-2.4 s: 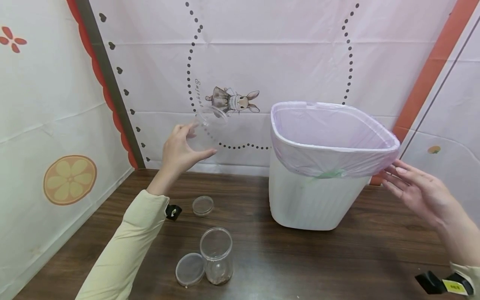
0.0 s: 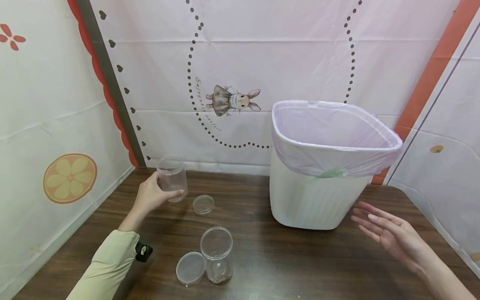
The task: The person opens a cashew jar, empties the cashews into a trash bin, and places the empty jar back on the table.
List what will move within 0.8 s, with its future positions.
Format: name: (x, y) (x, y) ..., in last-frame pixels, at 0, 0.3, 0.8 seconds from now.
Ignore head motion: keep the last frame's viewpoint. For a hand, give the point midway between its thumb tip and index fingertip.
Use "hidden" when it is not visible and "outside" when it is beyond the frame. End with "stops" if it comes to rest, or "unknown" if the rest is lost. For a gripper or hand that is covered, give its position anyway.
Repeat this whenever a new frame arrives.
clear plastic jar: (173, 178) (175, 183) (175, 189)
left hand: (170, 184) (171, 189) (171, 194)

